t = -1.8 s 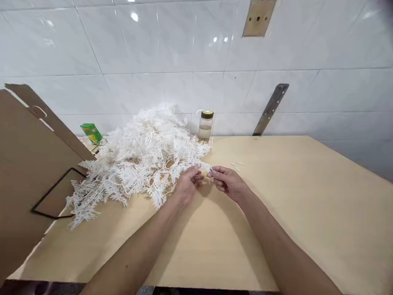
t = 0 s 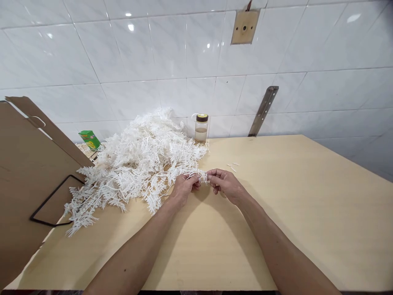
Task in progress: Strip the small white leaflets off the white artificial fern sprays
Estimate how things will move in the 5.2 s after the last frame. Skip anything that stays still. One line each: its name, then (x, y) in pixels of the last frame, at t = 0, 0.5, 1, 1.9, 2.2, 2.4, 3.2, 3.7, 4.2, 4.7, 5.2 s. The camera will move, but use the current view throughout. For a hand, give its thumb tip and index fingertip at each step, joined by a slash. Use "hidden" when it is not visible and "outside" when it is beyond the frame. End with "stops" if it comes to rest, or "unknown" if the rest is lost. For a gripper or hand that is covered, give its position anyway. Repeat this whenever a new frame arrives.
right hand: (207, 177)/(207, 177) (206, 173)/(207, 177) (205, 175)/(205, 179) (208, 179)/(207, 181) (212, 177)/(210, 179) (216, 176)/(214, 180) (206, 175)/(207, 177) (206, 178)/(207, 181) (208, 176)/(206, 179) (211, 173)/(210, 173) (206, 176)/(205, 180)

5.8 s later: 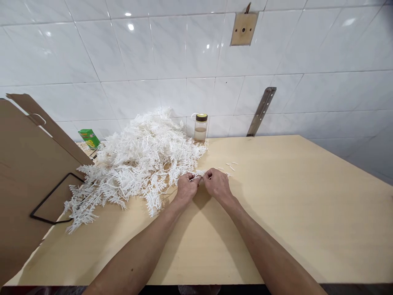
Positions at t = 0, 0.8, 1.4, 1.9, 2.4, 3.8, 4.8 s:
right hand: (208, 175)/(207, 179) (204, 174)/(203, 176) (204, 176)/(203, 179) (204, 178)/(206, 181) (211, 178)/(211, 181) (211, 179)/(210, 183) (199, 177)/(201, 181)

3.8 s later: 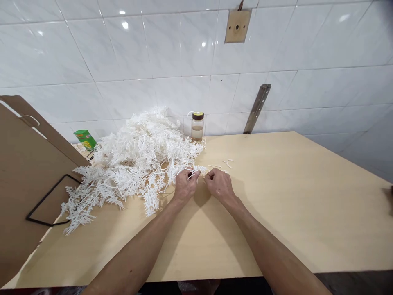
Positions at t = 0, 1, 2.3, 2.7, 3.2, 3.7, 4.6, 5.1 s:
left hand: (201, 171)/(195, 180) (199, 169)/(194, 179) (203, 175)/(201, 180) (198, 175)/(204, 175) (204, 174)/(202, 179) (203, 174)/(203, 176) (204, 174)/(200, 182) (204, 176)/(202, 181)
right hand: (209, 177)/(208, 181) (197, 175)/(199, 179) (205, 170)/(207, 175) (206, 167)/(208, 173) (209, 164)/(208, 170) (197, 173)/(198, 179) (208, 177)/(208, 180) (207, 167)/(208, 174)

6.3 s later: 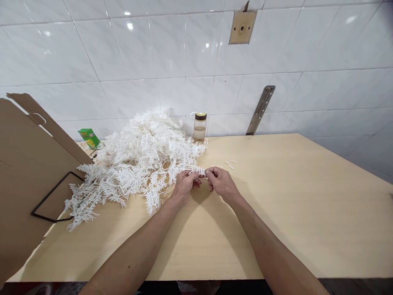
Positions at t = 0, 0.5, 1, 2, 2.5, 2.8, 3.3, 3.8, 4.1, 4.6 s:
right hand: (206, 173)/(206, 178) (207, 173)/(204, 177) (206, 173)/(204, 176) (206, 175)/(203, 178) (207, 174)/(205, 176) (205, 173)/(203, 176) (204, 176)/(202, 180) (210, 171)/(211, 171) (204, 175)/(204, 179) (204, 179)/(203, 184)

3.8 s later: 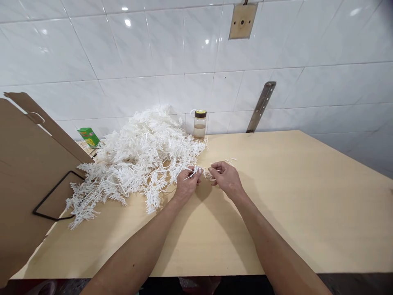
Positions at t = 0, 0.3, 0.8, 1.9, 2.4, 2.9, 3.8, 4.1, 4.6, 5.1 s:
right hand: (211, 169)/(211, 169) (204, 173)/(204, 177) (205, 177)/(203, 182) (205, 175)/(204, 177) (206, 175)/(205, 178) (207, 169)/(206, 174) (206, 172)/(205, 174) (206, 172)/(205, 174) (206, 173)/(204, 175) (206, 175)/(206, 177)

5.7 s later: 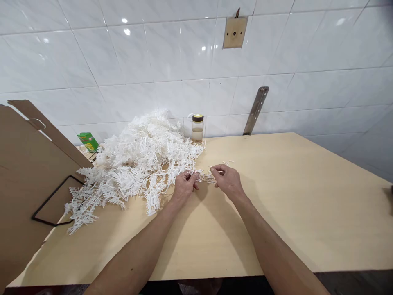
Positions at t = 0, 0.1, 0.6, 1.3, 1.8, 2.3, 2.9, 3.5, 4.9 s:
right hand: (212, 170)/(212, 172) (207, 171)/(206, 176) (203, 175)/(202, 178) (202, 175)/(201, 177) (201, 174)/(202, 177) (205, 176)/(203, 179) (215, 171)/(215, 171) (203, 173)/(202, 177) (220, 167)/(219, 168)

